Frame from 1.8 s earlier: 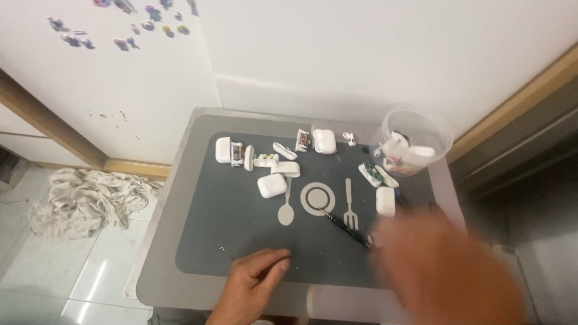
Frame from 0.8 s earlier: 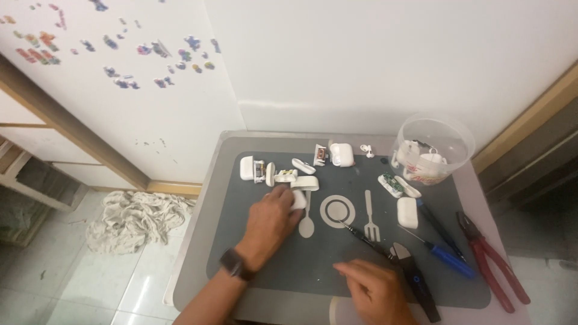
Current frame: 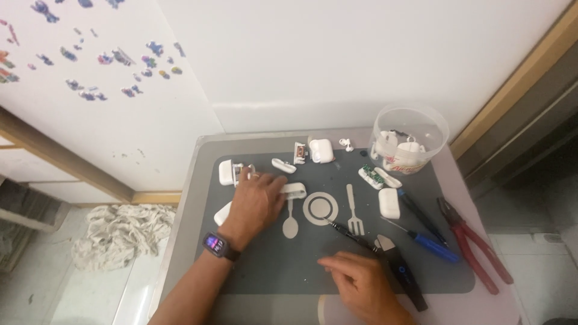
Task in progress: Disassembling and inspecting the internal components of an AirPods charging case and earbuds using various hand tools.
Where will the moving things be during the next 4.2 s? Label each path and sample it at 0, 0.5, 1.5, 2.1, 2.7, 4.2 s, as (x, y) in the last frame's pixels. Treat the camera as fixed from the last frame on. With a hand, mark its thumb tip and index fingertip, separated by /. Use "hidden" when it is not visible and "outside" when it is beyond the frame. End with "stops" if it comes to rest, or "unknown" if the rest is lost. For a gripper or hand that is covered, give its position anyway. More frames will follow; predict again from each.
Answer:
case insert with circuit board and yellow tape: (267, 221) (271, 251) (244, 247) (248, 249) (252, 251) (259, 260)
hollow white case shell: (293, 190) (293, 213) (298, 241) (305, 257) stops
left hand: (285, 193)/(284, 184) (277, 261)/(267, 231) (246, 258)/(243, 242) (249, 262)/(245, 240) (252, 261)/(249, 243) (259, 266)/(261, 254)
right hand: (336, 265)/(321, 264) (317, 249)/(313, 226) (305, 252)/(300, 230) (314, 264)/(307, 247) stops

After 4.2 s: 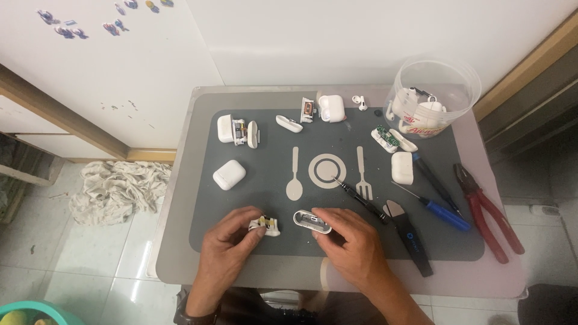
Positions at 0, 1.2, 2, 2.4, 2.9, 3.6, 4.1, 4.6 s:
case insert with circuit board and yellow tape: (265, 225) (262, 215) (265, 215) (262, 218) (259, 216) (259, 213) (266, 220) (267, 217)
hollow white case shell: (312, 221) (311, 223) (315, 223) (317, 226) (315, 224) (319, 223) (319, 226) (302, 250)
left hand: (263, 230)/(265, 217) (253, 226)/(251, 207) (258, 231)/(260, 207) (257, 230)/(257, 210) (253, 226)/(253, 212) (255, 225)/(253, 206) (261, 230)/(267, 213) (295, 239)/(297, 221)
right hand: (318, 230)/(313, 210) (319, 229)/(312, 215) (324, 230)/(318, 221) (318, 233)/(321, 217) (317, 234)/(320, 216) (323, 227)/(322, 217) (321, 227)/(319, 217) (296, 253)/(306, 238)

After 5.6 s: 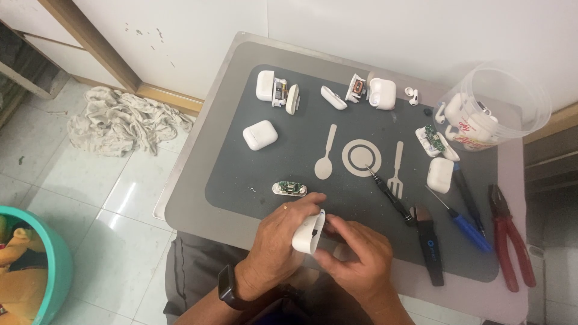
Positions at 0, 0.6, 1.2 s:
hollow white case shell: (309, 232) (297, 212) (320, 226)
left hand: (316, 224)/(316, 215) (316, 225)/(315, 205) (326, 234)/(318, 196)
right hand: (311, 246)/(328, 220) (318, 235)/(334, 207) (314, 257)/(335, 201)

